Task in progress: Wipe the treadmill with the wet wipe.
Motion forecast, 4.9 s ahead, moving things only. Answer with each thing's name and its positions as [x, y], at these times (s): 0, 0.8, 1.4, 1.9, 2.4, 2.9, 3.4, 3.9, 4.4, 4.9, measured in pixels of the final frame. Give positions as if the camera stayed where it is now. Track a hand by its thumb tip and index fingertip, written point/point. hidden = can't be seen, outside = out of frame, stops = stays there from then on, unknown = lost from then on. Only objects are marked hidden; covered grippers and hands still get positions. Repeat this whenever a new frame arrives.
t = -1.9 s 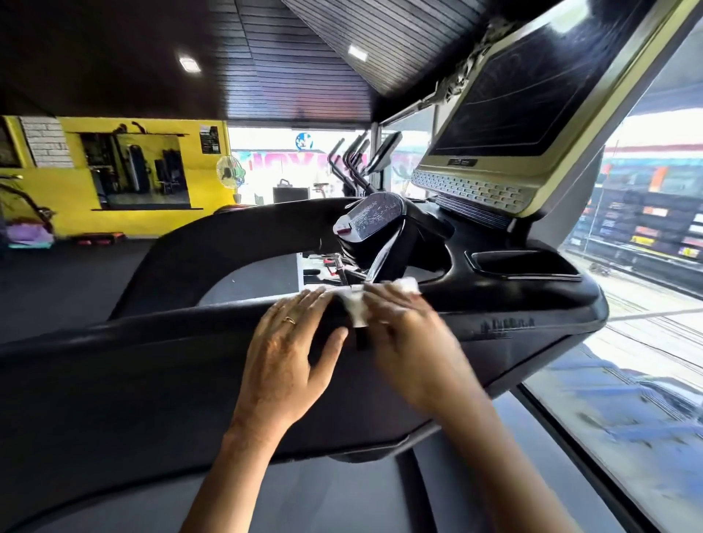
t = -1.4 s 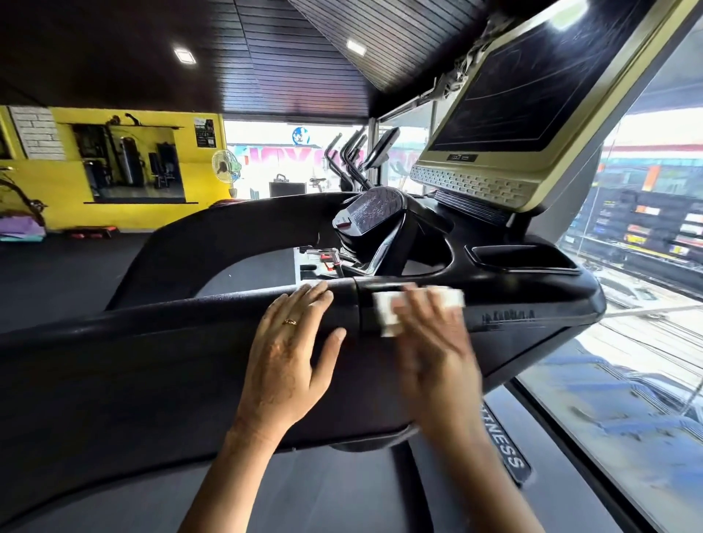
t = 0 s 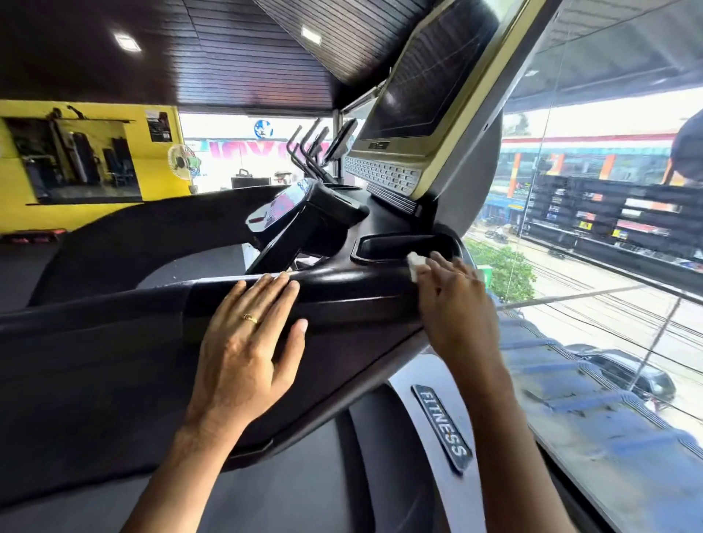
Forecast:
white wet wipe: [424, 267] [407, 317] [307, 398] [271, 360] [246, 386] [84, 382] [152, 420] [242, 429] [354, 364] [359, 364]
left hand: [298, 310]/[289, 278] [310, 351]/[297, 300] [222, 399]/[198, 350] [114, 402]/[74, 351] [32, 433]/outside [24, 438]/outside [19, 450]/outside [44, 476]/[4, 432] [181, 438]/[154, 396] [237, 409]/[216, 368]
right hand: [417, 263]/[413, 263] [401, 335]/[415, 306] [310, 404]/[305, 373] [250, 375]/[269, 338] [205, 385]/[247, 362] [56, 406]/[82, 361] [150, 429]/[164, 391] [219, 441]/[256, 417] [343, 370]/[375, 350] [348, 378]/[374, 349]

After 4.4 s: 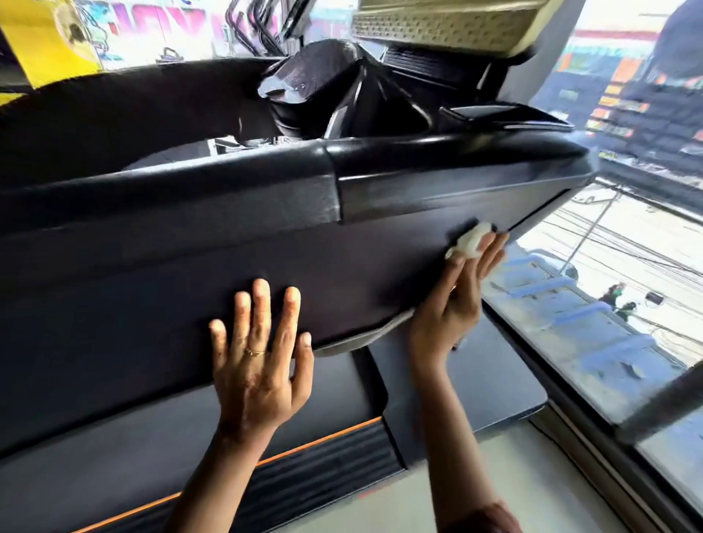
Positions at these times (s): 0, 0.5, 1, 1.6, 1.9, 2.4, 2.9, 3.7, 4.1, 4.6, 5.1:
white wet wipe: [471, 242] [478, 242] [527, 202] [412, 225] [442, 201] [294, 177] outside [347, 136] [356, 171] [263, 202] outside
left hand: [304, 327]/[288, 282] [360, 294]/[352, 248] [360, 294]/[352, 250] [332, 286]/[318, 231] [307, 277]/[267, 217] [77, 294]/[7, 230] outside [22, 225]/[33, 180] [99, 219]/[98, 174] [88, 241]/[78, 180] outside
right hand: [465, 248]/[490, 227] [471, 255]/[488, 226] [501, 227]/[520, 202] [389, 250]/[405, 207] [430, 226]/[438, 190] [229, 209]/[232, 165] outside [321, 137]/[337, 146] [343, 195]/[363, 151] [199, 242]/[220, 185] outside

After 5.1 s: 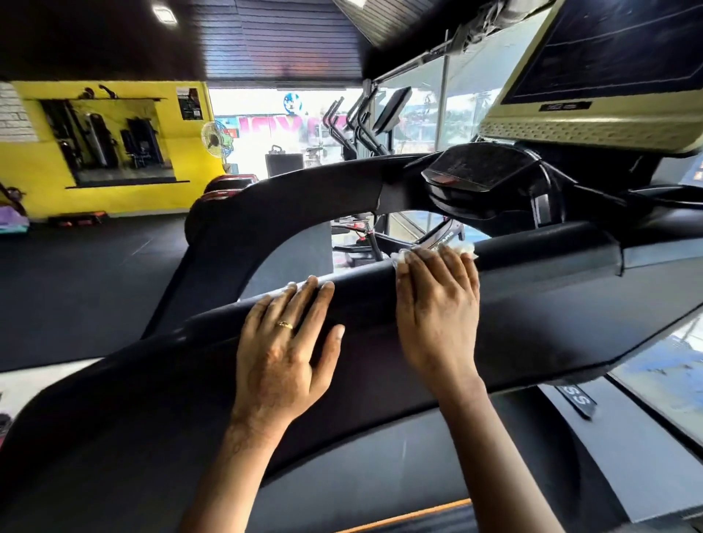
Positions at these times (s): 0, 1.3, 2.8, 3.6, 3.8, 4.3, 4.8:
white wet wipe: [434, 254] [241, 370] [335, 432] [370, 413] [496, 358] [505, 325] [496, 316]
left hand: [330, 318]/[317, 283] [156, 400]/[145, 350] [218, 463]/[199, 428] [316, 424]/[303, 388] [331, 415]/[314, 379] [369, 397]/[344, 360] [371, 397]/[357, 359]
right hand: [411, 264]/[407, 256] [219, 403]/[219, 366] [325, 439]/[336, 406] [354, 427]/[362, 393] [480, 372]/[501, 345] [499, 342]/[515, 314] [479, 330]/[500, 304]

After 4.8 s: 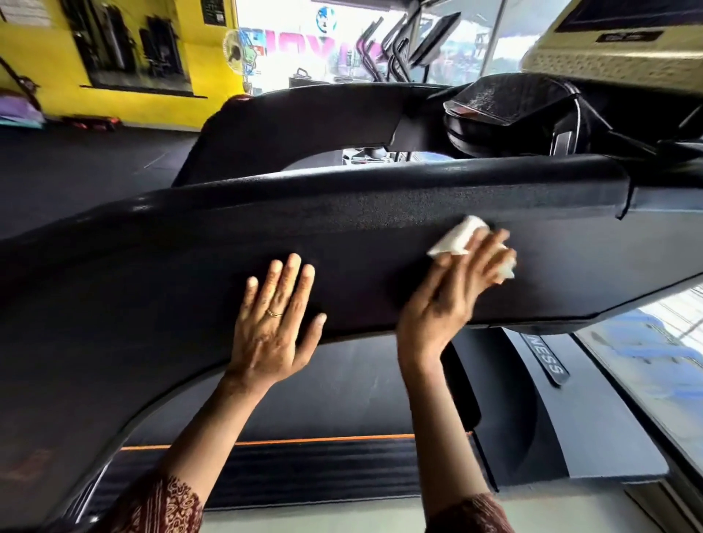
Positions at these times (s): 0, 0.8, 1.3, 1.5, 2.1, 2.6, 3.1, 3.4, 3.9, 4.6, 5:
white wet wipe: [470, 244] [529, 281] [557, 270] [537, 241] [556, 178] [383, 157] [305, 187] [280, 216] [112, 240] [27, 225] [14, 238]
left hand: [323, 306]/[309, 260] [441, 293]/[450, 246] [441, 292]/[450, 245] [448, 285]/[456, 236] [403, 214]/[396, 172] [276, 202]/[267, 176] [150, 233]/[158, 192] [84, 256]/[88, 211] [42, 281]/[40, 237] outside outside
right hand: [448, 255]/[479, 232] [520, 294]/[535, 265] [547, 279]/[571, 254] [523, 272]/[529, 236] [521, 185]/[524, 162] [360, 157]/[364, 170] [248, 211]/[263, 182] [256, 232]/[280, 199] [81, 265]/[94, 227] [4, 257]/[27, 237] outside/[12, 236]

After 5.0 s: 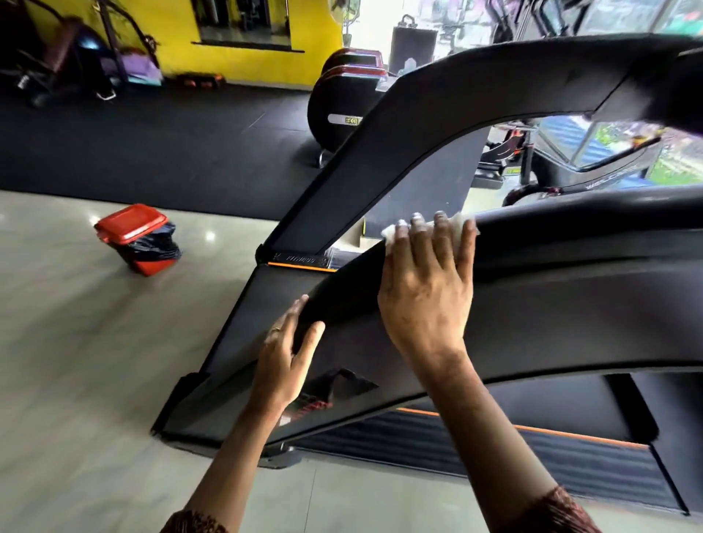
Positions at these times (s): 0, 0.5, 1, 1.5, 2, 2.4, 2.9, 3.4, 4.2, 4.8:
white wet wipe: [428, 227] [355, 289] [413, 302] [417, 363] [404, 375] [439, 377] [361, 306] [385, 289] [548, 319] [468, 347]
left hand: [320, 323]/[307, 293] [306, 341]/[300, 295] [322, 336]/[324, 281] [338, 317]/[348, 277] [338, 317]/[347, 278] [335, 316]/[346, 278] [337, 308]/[354, 274] [367, 299]/[385, 260] [395, 320]/[426, 292] [430, 343]/[434, 306]
right hand: [411, 248]/[418, 225] [360, 299]/[357, 272] [402, 309]/[432, 292] [393, 356]/[427, 360] [373, 362]/[408, 369] [415, 366]/[446, 375] [352, 306]/[364, 283] [379, 304]/[400, 272] [518, 349]/[565, 317] [457, 355]/[463, 326]

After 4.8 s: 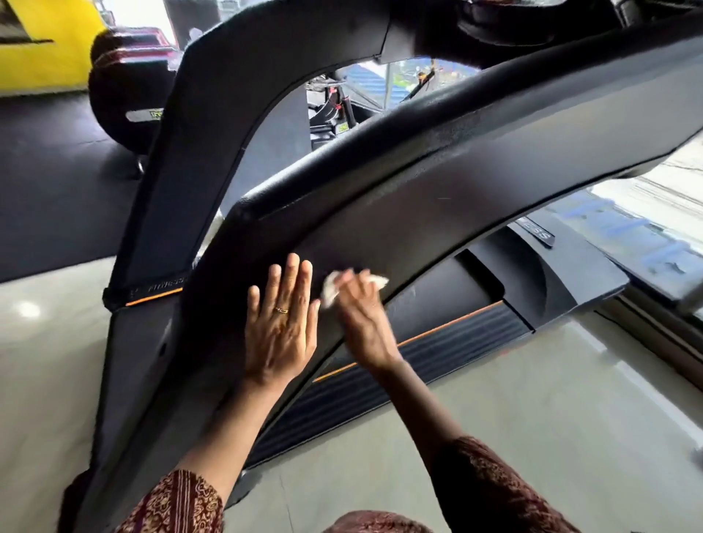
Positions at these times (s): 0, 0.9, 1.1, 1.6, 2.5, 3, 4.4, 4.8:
white wet wipe: [349, 286] [423, 232] [406, 237] [476, 182] [382, 142] [472, 167] [620, 158] [651, 120]
left hand: [313, 297]/[298, 259] [350, 271]/[326, 235] [349, 272]/[326, 238] [348, 277]/[329, 239] [384, 230]/[359, 182] [408, 227]/[390, 183] [527, 197]/[533, 151] [552, 180]/[578, 130]
right hand: [343, 297]/[338, 270] [404, 257]/[409, 227] [415, 234]/[412, 204] [457, 196]/[479, 179] [383, 152]/[372, 123] [474, 181]/[472, 149] [610, 169]/[615, 162] [636, 138]/[647, 124]

